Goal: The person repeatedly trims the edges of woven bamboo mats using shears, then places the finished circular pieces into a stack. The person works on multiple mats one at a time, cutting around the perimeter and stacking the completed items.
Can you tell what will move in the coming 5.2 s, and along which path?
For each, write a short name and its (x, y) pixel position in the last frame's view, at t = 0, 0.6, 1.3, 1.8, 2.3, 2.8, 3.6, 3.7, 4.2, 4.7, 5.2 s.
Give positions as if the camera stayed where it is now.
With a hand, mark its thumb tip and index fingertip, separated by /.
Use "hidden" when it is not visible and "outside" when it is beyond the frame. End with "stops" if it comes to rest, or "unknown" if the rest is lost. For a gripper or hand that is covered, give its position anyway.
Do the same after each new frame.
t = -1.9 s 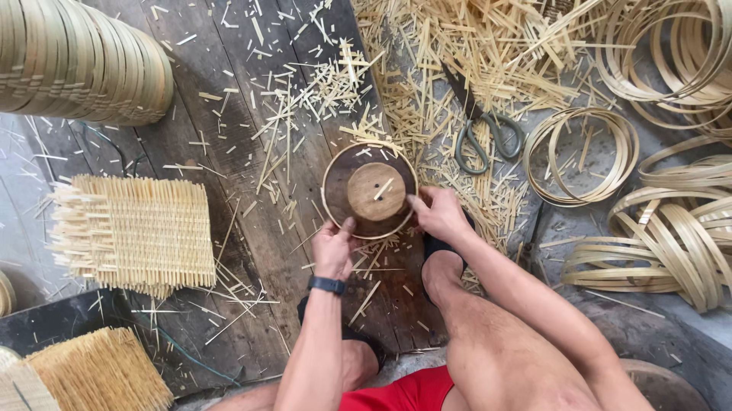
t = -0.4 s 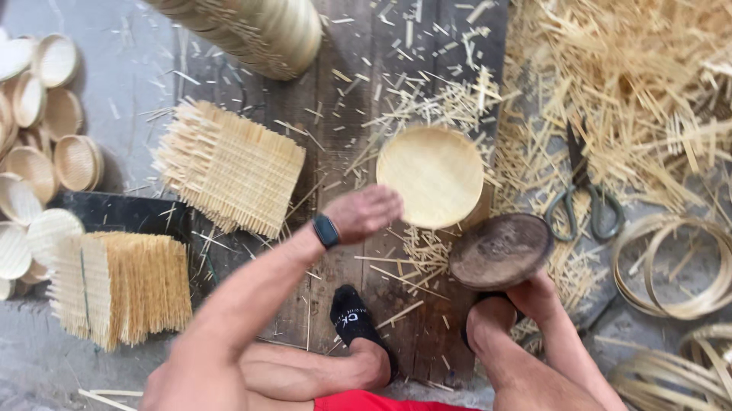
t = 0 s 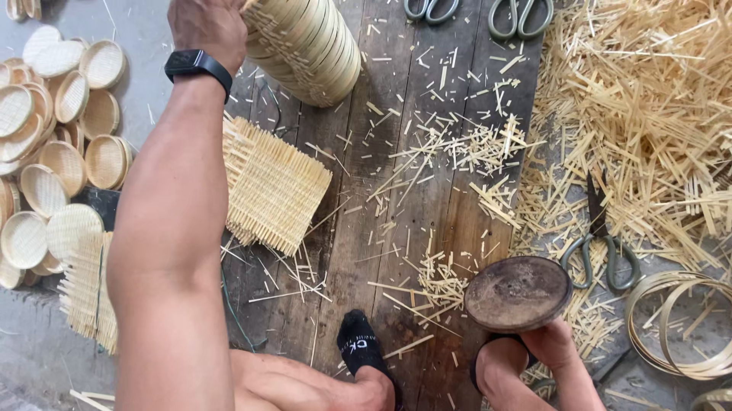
round dark wooden mold: (518, 295) (517, 296) (483, 247) (456, 238) hidden hidden hidden hidden hidden hidden hidden
round woven bamboo tray: (254, 5) outside (217, 4) hidden hidden hidden hidden hidden hidden hidden hidden
woven bamboo mat: hidden hidden (262, 179) (249, 168) (460, 244) (434, 238) (454, 248) stops
thin bamboo hoop: hidden hidden hidden hidden hidden hidden (596, 281) (575, 288) (514, 386) (511, 318) (472, 282)
left hand: outside (250, 13)/(257, 0) (324, 191)/(289, 151) (262, 184)/(266, 188) (440, 300)/(451, 275) (393, 232)/(388, 222) (493, 240)/(503, 213) (510, 233)/(528, 218) (472, 227)/(470, 294) (449, 223)/(467, 248) (425, 213)/(414, 237)
right hand: (545, 308)/(521, 290) (544, 309)/(520, 292) (510, 268)/(501, 264) (498, 269)/(489, 269) (494, 255)/(497, 245) (480, 253)/(494, 248) (677, 337)/(665, 316) (676, 325)/(660, 298) (493, 316)/(495, 307) (515, 259)/(518, 240) (541, 241)/(523, 258)

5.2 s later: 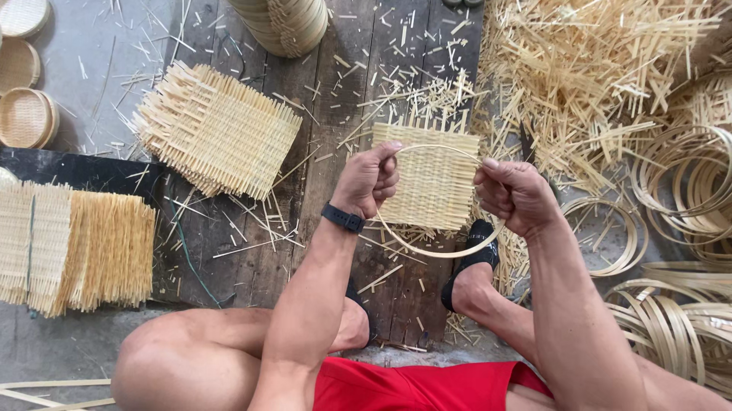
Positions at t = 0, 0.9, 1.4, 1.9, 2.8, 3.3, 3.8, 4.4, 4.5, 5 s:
thin bamboo hoop: (438, 201) (419, 175) (412, 184) (410, 185) (412, 183) (417, 182) (412, 184) (418, 190) (417, 192) (412, 190)
left hand: (396, 144)/(387, 165) (365, 147)/(376, 155) (371, 176)/(367, 173) (370, 176)/(360, 173) (372, 174)/(368, 174) (376, 174)/(371, 174) (395, 156)/(392, 145) (421, 149)/(425, 147) (419, 149)/(422, 151) (424, 163)/(414, 150)
right hand: (492, 158)/(478, 176) (472, 174)/(468, 170) (455, 186)/(460, 181) (449, 188)/(458, 187) (455, 184)/(461, 181) (459, 187)/(464, 184) (416, 218)/(431, 168) (412, 198)/(418, 169) (427, 162)/(428, 149) (490, 126)/(482, 128)

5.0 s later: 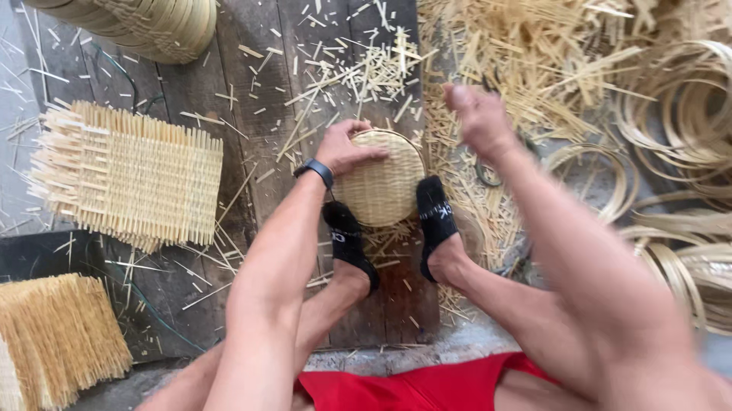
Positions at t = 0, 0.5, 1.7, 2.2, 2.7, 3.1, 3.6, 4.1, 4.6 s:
woven bamboo mat: (380, 178) (386, 179) (395, 184) (394, 186) (394, 189) (390, 189) stops
green-handled shears: (501, 143) (501, 143) (463, 170) (459, 171) (462, 172) (456, 167) (458, 166) (459, 163) (454, 161)
left hand: (385, 146)/(371, 131) (380, 228)/(382, 220) (416, 200)/(383, 161) (411, 210)/(391, 163) (410, 216)/(395, 164) (414, 208)/(388, 162) (410, 208)/(388, 161) (418, 205)/(380, 158) (419, 210)/(397, 162)
right hand: (450, 92)/(441, 93) (495, 174)/(506, 163) (473, 176)/(490, 169) (477, 175)/(487, 171) (477, 176)/(488, 169) (472, 171)/(482, 164) (471, 169)/(483, 164) (468, 175)/(489, 159) (460, 177)/(480, 158)

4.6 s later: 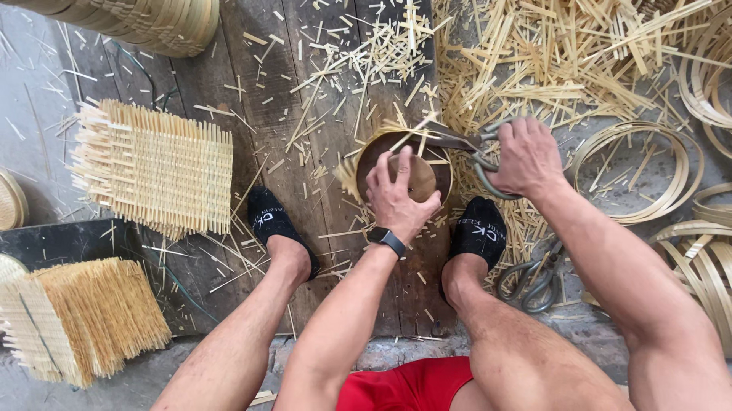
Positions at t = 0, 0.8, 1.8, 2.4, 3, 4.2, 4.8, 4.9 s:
round dark wooden mold: (405, 175) (403, 173) (409, 184) (409, 187) (408, 191) (418, 190) (406, 173) (403, 171)
woven bamboo mat: (403, 175) (402, 172) (408, 183) (409, 187) (408, 190) (419, 189) (407, 173) (400, 171)
green-handled shears: (476, 146) (476, 147) (466, 151) (472, 144) (509, 124) (521, 126) stops
left hand: (437, 199)/(413, 149) (433, 199)/(411, 149) (411, 221)/(435, 180) (410, 229)/(436, 204) (395, 166)/(381, 149) (377, 188)/(373, 188) (383, 201)/(385, 196) (376, 197)/(372, 181)
right hand: (486, 162)/(510, 140) (486, 160)/(514, 140) (481, 157)/(503, 137) (490, 159)/(511, 146) (511, 156)/(539, 138) (460, 185)/(461, 184) (448, 189)/(451, 185) (446, 185)/(460, 166)

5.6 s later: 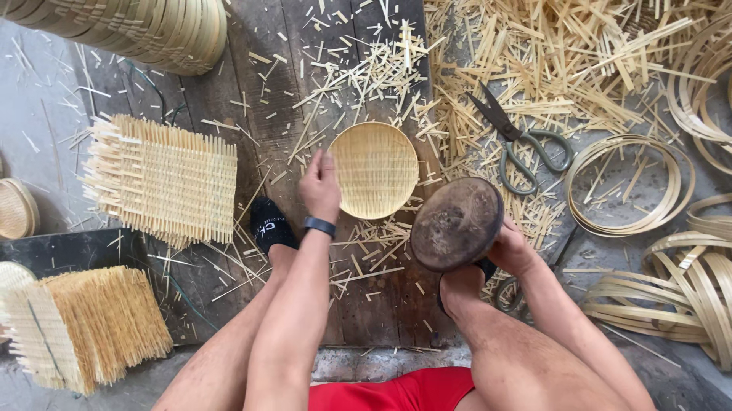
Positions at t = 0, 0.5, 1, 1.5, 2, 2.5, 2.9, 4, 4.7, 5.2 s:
round dark wooden mold: (456, 224) (461, 217) (471, 217) (477, 219) (459, 197) (368, 39) (332, 24) (338, 27) (367, 104) (406, 179)
woven bamboo mat: (371, 170) (384, 116) outside outside outside outside outside hidden hidden hidden
tall stack of woven trays: (120, 33) (120, 33) (120, 33) (120, 33) (120, 33) outside outside outside (73, 2) (73, 2)
left hand: (336, 156)/(324, 150) (366, 170)/(380, 154) outside outside (164, 42)/(77, 14) (259, 32)/(178, 73) (220, 24)/(141, 54) (164, 17)/(86, 46) (348, 111)/(363, 100) (379, 163)/(374, 147)
right hand: (487, 224)/(468, 207) (490, 214)/(476, 202) (504, 213)/(485, 200) (509, 212)/(492, 201) (472, 207)/(470, 163) (375, 88)/(360, 32) (338, 76)/(327, 26) (351, 79)/(342, 34) (392, 61)/(387, 61) (452, 171)/(450, 162)

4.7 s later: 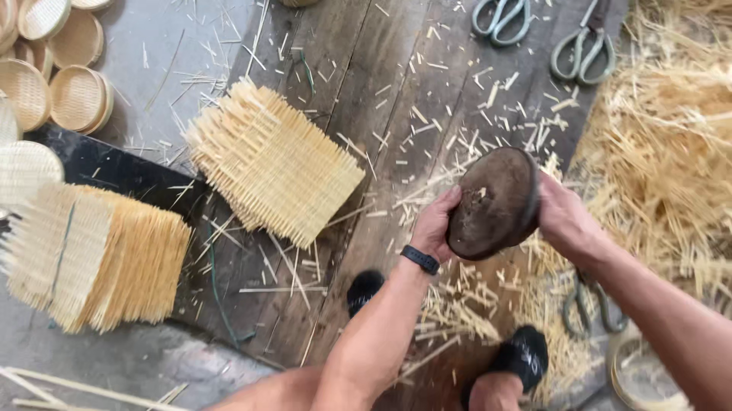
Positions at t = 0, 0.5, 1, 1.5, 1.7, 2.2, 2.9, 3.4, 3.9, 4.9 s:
round dark wooden mold: (493, 203) (466, 264) (459, 266) hidden hidden hidden hidden hidden hidden hidden
woven bamboo mat: (277, 163) (277, 163) (275, 157) (485, 288) (475, 282) (467, 276) (490, 290) stops
thin bamboo hoop: hidden hidden hidden hidden hidden hidden (618, 354) (719, 369) (482, 393) (479, 309)
left hand: (453, 190)/(466, 187) (444, 240)/(444, 223) (315, 199)/(308, 189) (447, 334)/(464, 313) (416, 268)/(399, 245) (392, 251)/(387, 243) (354, 214)/(338, 198) (527, 309)/(551, 297) (487, 257)/(481, 309) (464, 236)/(465, 253)
right hand: (532, 183)/(516, 175) (503, 280)/(501, 269) (508, 296)/(495, 296) (500, 285)/(500, 276) (489, 285)/(492, 278) (479, 279)/(488, 272) (596, 308)/(598, 314) (645, 355)/(639, 350) (466, 327)/(486, 302) (556, 278)/(526, 281)

